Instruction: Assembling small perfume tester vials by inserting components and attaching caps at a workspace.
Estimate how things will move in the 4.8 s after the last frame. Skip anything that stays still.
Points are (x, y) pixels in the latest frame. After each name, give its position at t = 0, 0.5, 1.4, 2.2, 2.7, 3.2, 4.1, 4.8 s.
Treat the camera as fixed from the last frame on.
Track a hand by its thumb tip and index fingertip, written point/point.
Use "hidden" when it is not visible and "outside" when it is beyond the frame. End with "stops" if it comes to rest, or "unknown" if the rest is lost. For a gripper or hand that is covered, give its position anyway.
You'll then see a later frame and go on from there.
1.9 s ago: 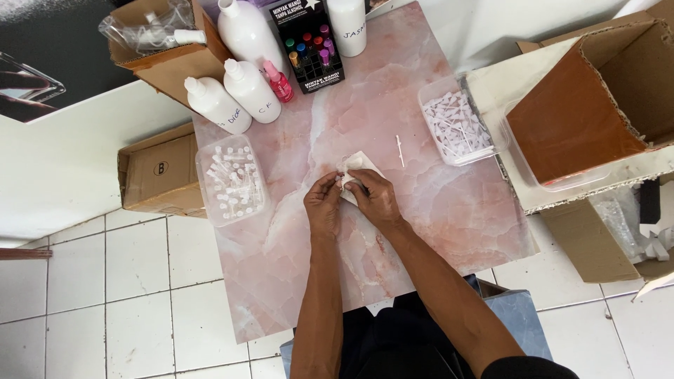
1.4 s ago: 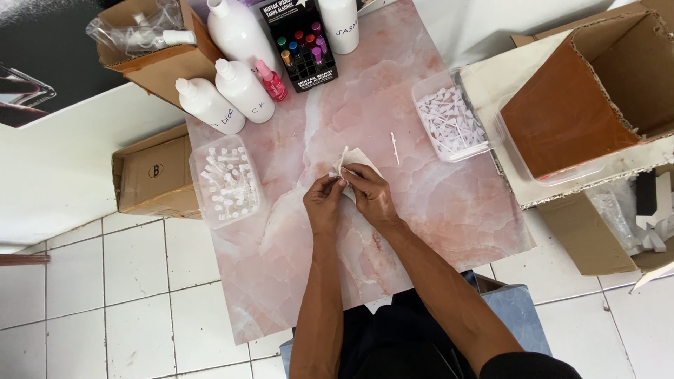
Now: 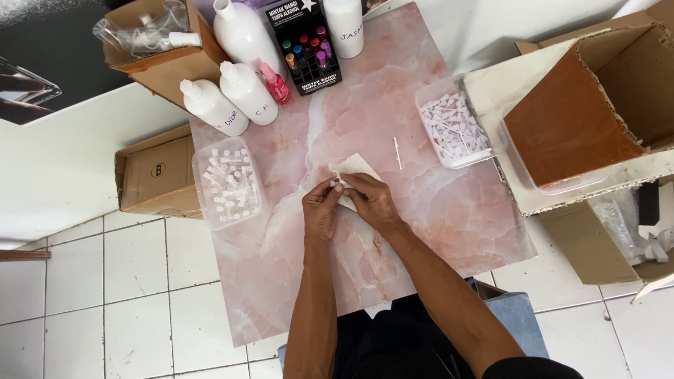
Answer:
right hand: (343, 189)/(339, 174) (347, 184)/(344, 180) (347, 187)/(346, 182) (344, 191)/(342, 178) (347, 186)/(347, 178) (358, 174)/(351, 177) (349, 181)/(348, 177) (345, 187)/(341, 184)

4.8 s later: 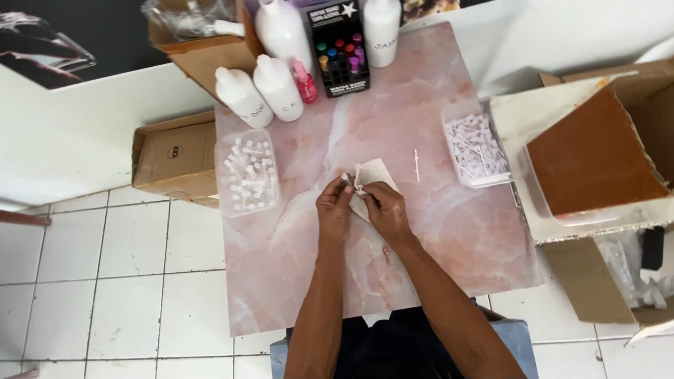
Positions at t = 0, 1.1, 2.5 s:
white tissue: (373, 178) (364, 192) (364, 192)
small clear vials with white caps: (348, 180) (334, 205) (247, 175)
left hand: (353, 185)/(347, 174) (332, 206)/(330, 196) (247, 175)/(240, 166)
right hand: (363, 192)/(360, 188) (328, 205)/(327, 192) (243, 158)/(238, 148)

